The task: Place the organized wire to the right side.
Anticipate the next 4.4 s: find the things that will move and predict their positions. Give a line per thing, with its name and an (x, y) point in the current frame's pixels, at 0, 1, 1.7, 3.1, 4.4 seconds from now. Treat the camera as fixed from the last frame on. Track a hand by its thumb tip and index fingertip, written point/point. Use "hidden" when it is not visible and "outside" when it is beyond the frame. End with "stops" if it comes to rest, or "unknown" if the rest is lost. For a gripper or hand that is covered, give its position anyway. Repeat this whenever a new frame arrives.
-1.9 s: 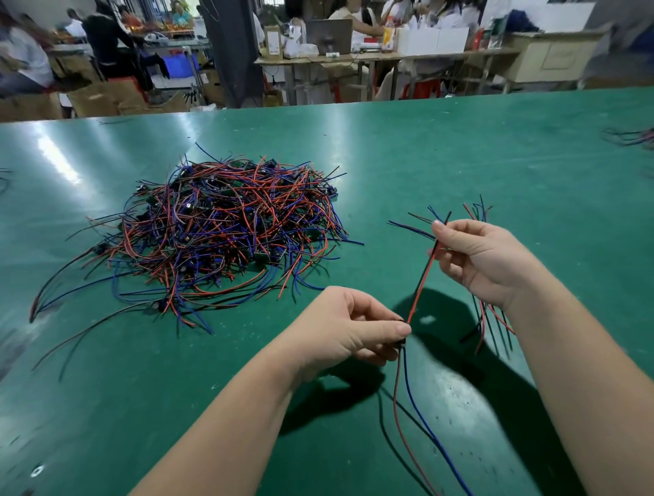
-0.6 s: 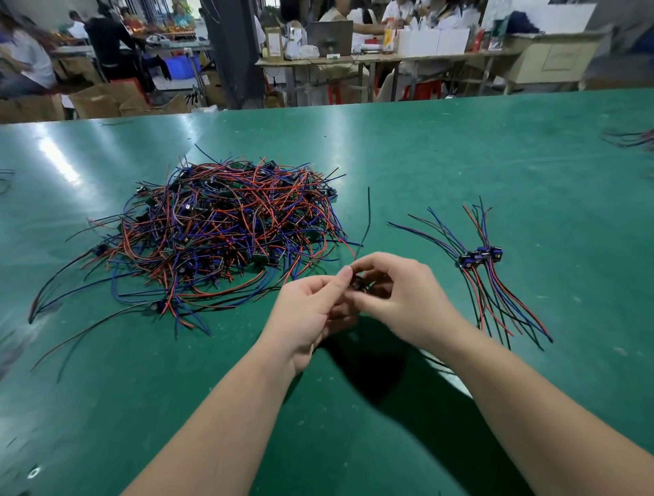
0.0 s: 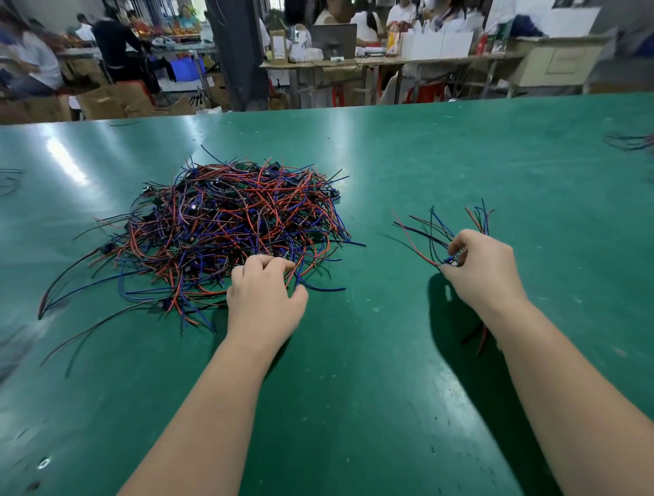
small module with short colored wires: hidden hidden (285, 244) (410, 210) (405, 131)
left hand: (298, 280)/(290, 261) (292, 277)/(293, 265) (279, 232)/(285, 238) (309, 272)/(307, 259) (340, 275)/(338, 251)
right hand: (448, 262)/(450, 253) (461, 269)/(458, 268) (382, 272)/(369, 271) (400, 254)/(393, 227) (408, 144)/(408, 154)

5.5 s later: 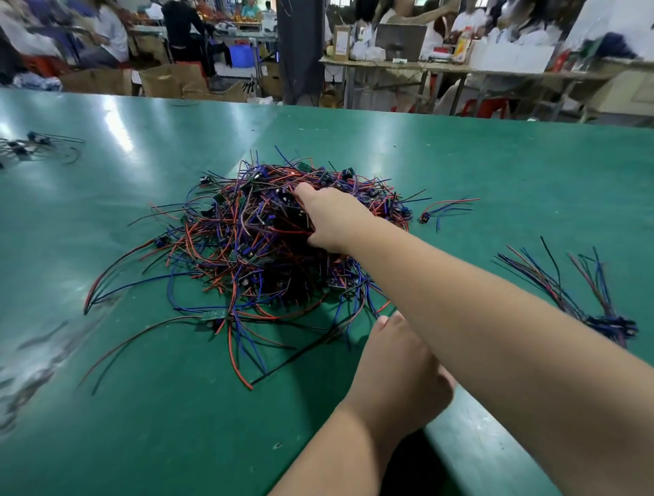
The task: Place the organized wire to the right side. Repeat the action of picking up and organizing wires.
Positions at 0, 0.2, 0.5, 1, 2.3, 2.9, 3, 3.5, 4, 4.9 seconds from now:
tangled bunch of colored wires: (281, 237) (280, 235) (273, 247) (289, 248) stops
small module with long colored wires: hidden hidden hidden hidden (416, 281) (483, 340) (476, 329) (499, 356) (495, 372) (517, 435)
left hand: (434, 352)/(439, 351) (432, 350)/(437, 350) (440, 356)/(445, 342) (454, 348)/(466, 332) (427, 285)/(446, 265) (490, 346)/(488, 306) (489, 336)/(495, 298) (512, 372)/(499, 365) (515, 388)/(485, 367) (548, 450)/(542, 445)
right hand: (312, 234)/(302, 195) (322, 212)/(301, 200) (301, 238)/(280, 220) (326, 242)/(328, 241) (460, 379)/(453, 380) (507, 348)/(494, 333) (503, 357)/(487, 351) (519, 360)/(492, 353) (515, 352)/(512, 352) (595, 301)/(604, 313)

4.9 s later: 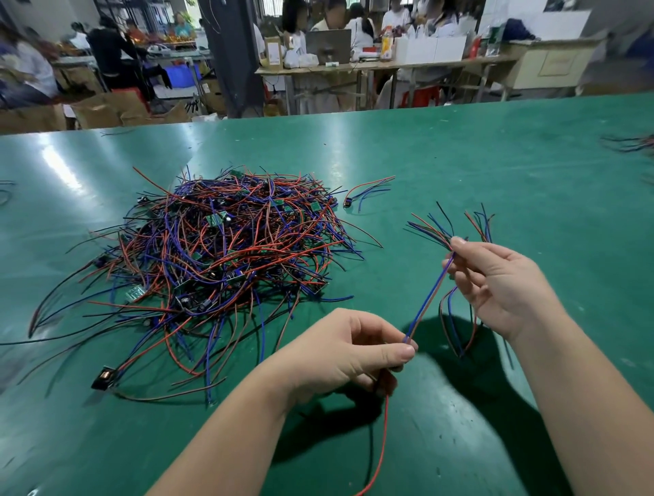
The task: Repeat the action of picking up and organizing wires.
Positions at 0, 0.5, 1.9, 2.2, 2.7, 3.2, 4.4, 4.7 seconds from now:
small module with long colored wires: (401, 350) (335, 269) (398, 339) (393, 355) (363, 305) (422, 290) (458, 274) (458, 274)
small module with long colored wires: hidden hidden hidden hidden hidden hidden (346, 251) (372, 279)
left hand: (412, 350)/(414, 350) (328, 262)/(330, 247) (417, 354)/(397, 342) (412, 372)/(392, 356) (379, 310)/(371, 312) (376, 329)/(377, 316) (345, 270)/(346, 272) (385, 300)/(372, 324)
right hand: (449, 238)/(456, 246) (365, 348)/(349, 312) (443, 243)/(456, 250) (451, 243)/(469, 254) (402, 262)/(412, 279) (423, 288)/(412, 286) (367, 303)/(358, 263) (376, 284)/(367, 266)

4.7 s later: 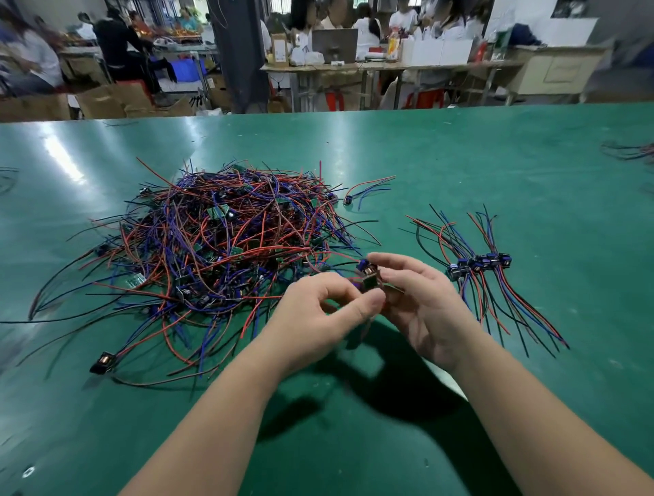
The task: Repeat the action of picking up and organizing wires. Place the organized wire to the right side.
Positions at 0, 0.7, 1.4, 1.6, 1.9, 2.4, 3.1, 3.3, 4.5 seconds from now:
small module with long colored wires: (369, 274) (419, 243) (371, 288) (378, 307) (389, 319) (391, 356) (354, 268) (376, 279) (396, 347)
left hand: (381, 294)/(368, 318) (351, 259)/(361, 270) (367, 279)/(367, 249) (381, 298)/(368, 274) (390, 313)/(388, 311) (403, 345)/(398, 352) (381, 297)/(347, 271) (382, 300)/(365, 281) (404, 361)/(392, 346)
right hand: (372, 278)/(364, 261) (422, 250)/(430, 245) (387, 268)/(367, 277) (382, 281)/(365, 285) (382, 300)/(382, 300) (451, 243)/(455, 250) (364, 311)/(365, 288) (385, 269)/(372, 268) (475, 229)/(448, 239)

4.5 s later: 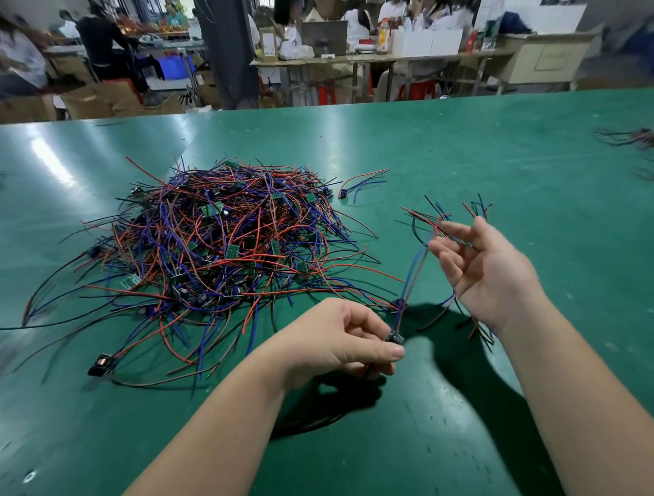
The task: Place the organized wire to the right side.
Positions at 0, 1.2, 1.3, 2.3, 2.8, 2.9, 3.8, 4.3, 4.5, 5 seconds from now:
small module with long colored wires: (395, 339) (443, 270) (446, 269) hidden hidden hidden hidden hidden hidden hidden
small module with long colored wires: (400, 306) (400, 306) (400, 306) (410, 252) (378, 269) (376, 271) (374, 282) (371, 280) (375, 288) (387, 318)
left hand: (404, 351)/(391, 338) (370, 309)/(387, 294) (373, 316)/(392, 290) (306, 265)/(287, 244) (381, 287)/(377, 279) (373, 277)/(373, 283) (373, 285)/(375, 284) (373, 281)/(369, 277) (379, 288)/(378, 288) (393, 317)/(397, 325)
right hand: (471, 218)/(444, 229) (441, 264)/(443, 266) (447, 270)/(443, 272) (415, 251)/(410, 242) (387, 273)/(381, 259) (379, 279)/(377, 265) (388, 261)/(383, 263) (384, 269)/(372, 263) (381, 273)/(373, 274) (429, 241)/(428, 236)

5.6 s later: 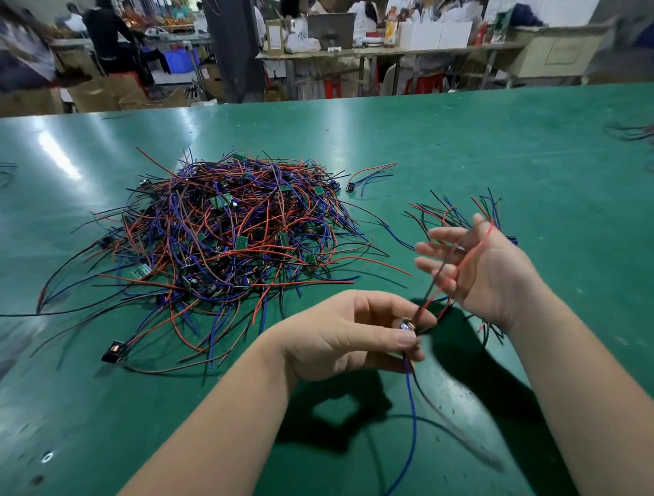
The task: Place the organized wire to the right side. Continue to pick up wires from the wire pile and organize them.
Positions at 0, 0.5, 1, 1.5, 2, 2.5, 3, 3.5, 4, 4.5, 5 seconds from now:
small module with long colored wires: (407, 328) (324, 220) (400, 266) (405, 280) (388, 293) (391, 301) (393, 289) (411, 332) (396, 352) (384, 308) (401, 258)
left hand: (424, 345)/(437, 323) (329, 236)/(319, 217) (362, 292)/(404, 251) (407, 296)/(400, 286) (409, 301)/(402, 294) (405, 311)/(388, 254) (398, 291)/(377, 256) (424, 336)/(423, 325) (410, 350)/(416, 346) (397, 312)/(398, 312) (374, 275)/(392, 262)
right hand: (463, 217)/(430, 236) (421, 247)/(421, 263) (403, 238)/(393, 256) (401, 254)/(392, 264) (381, 272)/(376, 285) (379, 284)/(370, 302) (388, 264)/(375, 280) (440, 238)/(444, 234) (449, 233)/(450, 235) (445, 227)/(461, 223) (390, 265)/(390, 247)

